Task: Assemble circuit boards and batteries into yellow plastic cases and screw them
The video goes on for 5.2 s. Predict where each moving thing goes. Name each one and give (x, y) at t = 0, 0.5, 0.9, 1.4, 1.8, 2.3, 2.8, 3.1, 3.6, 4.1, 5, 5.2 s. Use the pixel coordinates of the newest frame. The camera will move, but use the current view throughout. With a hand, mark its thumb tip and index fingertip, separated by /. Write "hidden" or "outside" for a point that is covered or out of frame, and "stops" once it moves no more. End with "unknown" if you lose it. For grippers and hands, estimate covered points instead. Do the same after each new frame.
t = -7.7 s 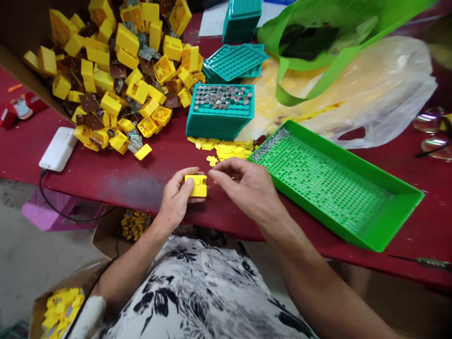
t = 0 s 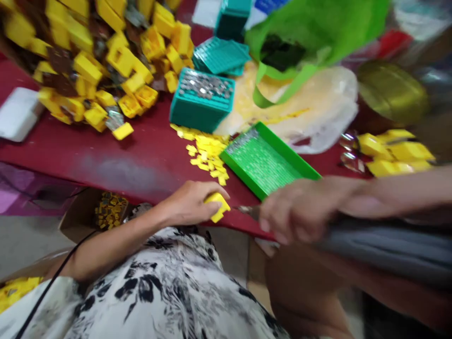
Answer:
closed yellow plastic case: (218, 206) (102, 214) hidden hidden hidden hidden hidden hidden hidden hidden hidden hidden
open yellow plastic case: (123, 131) (123, 131) (123, 131) (123, 131) (123, 131) (120, 146) (127, 145) (155, 154) (163, 161) (142, 166) (142, 155) (141, 157)
circuit board with wired buzzer: (114, 120) (114, 120) (114, 120) (113, 122) (112, 124) (111, 126) (128, 140) (162, 144) (179, 152) (154, 157) (157, 146) (155, 147)
yellow plastic case with circuit board: (96, 117) (96, 117) (96, 117) (102, 127) (100, 123) (106, 112) (111, 129) (105, 127) stops
left hand: (221, 206)/(231, 202) (113, 214)/(114, 213) (98, 205)/(99, 201) (105, 137)/(94, 122) (98, 128)/(97, 123) (105, 122)/(100, 105) (108, 132)/(109, 118) (159, 174)/(144, 152) (166, 176)/(159, 156) (150, 168)/(140, 162) (150, 160)/(139, 147) (149, 164)/(139, 149)

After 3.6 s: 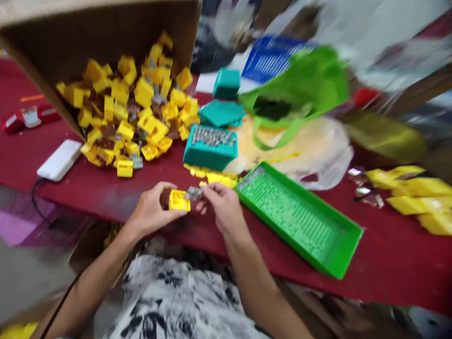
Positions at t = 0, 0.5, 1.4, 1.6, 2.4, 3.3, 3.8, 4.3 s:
open yellow plastic case: (179, 201) (159, 204) (160, 194) (159, 196) (174, 204) (199, 229) (190, 215) (181, 207)
circuit board with wired buzzer: (194, 193) (170, 195) (172, 186) (171, 187) (177, 187) (195, 209) (184, 201) (182, 200)
left hand: (183, 215)/(175, 196) (167, 207)/(157, 200) (169, 200)/(157, 187) (168, 204)/(157, 189) (166, 194)/(170, 197) (192, 220)/(201, 216) (182, 209)/(193, 207) (182, 206)/(179, 198)
right hand: (196, 185)/(201, 196) (200, 200)/(197, 199) (189, 202)/(187, 199) (194, 195)/(192, 194) (201, 191)/(199, 190) (199, 211)/(201, 211) (197, 197)/(195, 199) (189, 209)/(186, 207)

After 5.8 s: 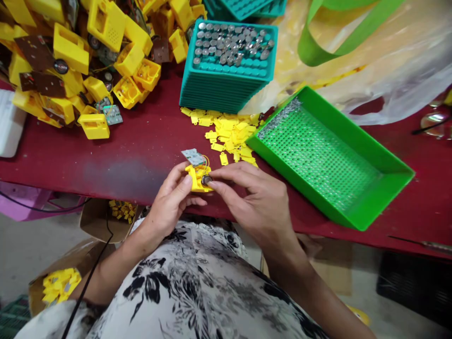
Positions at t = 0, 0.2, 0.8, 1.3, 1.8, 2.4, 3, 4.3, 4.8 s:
open yellow plastic case: (199, 178) (200, 177) (199, 178) (193, 181) (213, 213) (204, 209) (187, 191) (190, 194) (185, 194)
circuit board with wired buzzer: (193, 156) (192, 158) (193, 163) (182, 164) (212, 191) (205, 198) (214, 170) (195, 196) (183, 221)
left hand: (197, 175)/(195, 166) (200, 178)/(196, 165) (208, 183)/(202, 169) (210, 181)/(196, 169) (235, 219)/(224, 200) (206, 215)/(209, 201) (205, 193)/(194, 176) (209, 205)/(197, 179) (201, 203)/(196, 183)
right hand: (211, 180)/(204, 179) (214, 180)/(204, 179) (216, 188)/(202, 188) (247, 181)/(240, 165) (222, 166)/(213, 180) (192, 196)/(188, 191) (223, 165)/(222, 173) (208, 201)/(202, 205) (196, 221)/(186, 229)

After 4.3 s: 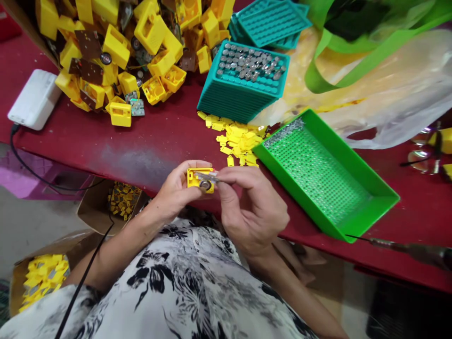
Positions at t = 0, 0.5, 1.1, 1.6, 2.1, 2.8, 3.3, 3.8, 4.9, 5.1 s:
open yellow plastic case: (201, 180) (196, 180) (208, 185) (210, 187) (215, 190) (223, 186) (216, 190) (213, 191) (211, 191) (209, 189)
circuit board with wired buzzer: (208, 177) (192, 201) (204, 206) (201, 211) (203, 213) (227, 202) (221, 195) (220, 195) (211, 194) (209, 190)
left hand: (217, 189)/(208, 169) (211, 186)/(206, 172) (215, 191)/(216, 175) (221, 194)/(222, 178) (223, 198)/(227, 177) (232, 188)/(233, 166) (224, 190)/(228, 175) (231, 202)/(231, 174) (228, 212)/(223, 167) (222, 196)/(216, 163)
right hand: (218, 184)/(214, 184) (203, 204)/(195, 207) (221, 213)/(206, 218) (219, 222)/(206, 221) (227, 227)/(213, 224) (243, 208)/(233, 205) (233, 191)/(231, 195) (233, 189)/(228, 193) (219, 180)/(214, 196) (215, 180)/(209, 188)

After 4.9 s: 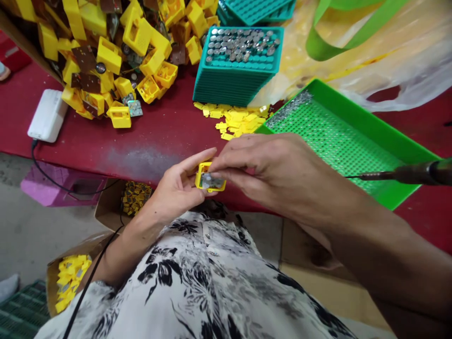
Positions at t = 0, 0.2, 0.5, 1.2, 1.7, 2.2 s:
open yellow plastic case: (210, 177) (208, 175) (205, 174) (220, 173) (228, 164) (255, 162)
circuit board with wired buzzer: (211, 180) (208, 176) (204, 174) (220, 172) (228, 164) (255, 162)
left hand: (227, 195)/(221, 153) (219, 179)/(214, 150) (210, 170)/(206, 148) (227, 169)/(225, 152) (237, 163)/(232, 145) (270, 157)/(259, 142)
right hand: (217, 165)/(214, 182) (212, 165)/(208, 174) (217, 166)/(205, 168) (232, 168)/(226, 171) unknown

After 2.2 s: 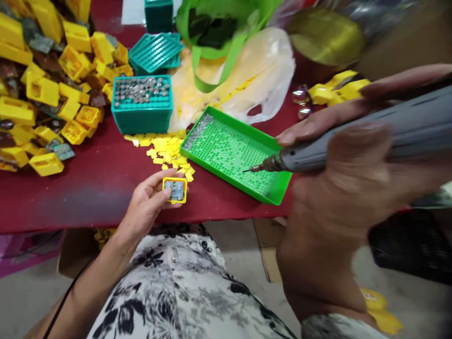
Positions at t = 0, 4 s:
open yellow plastic case: (174, 190) (202, 217)
circuit board with wired buzzer: (174, 190) (203, 217)
left hand: (179, 187)/(177, 170) (198, 214)/(217, 207)

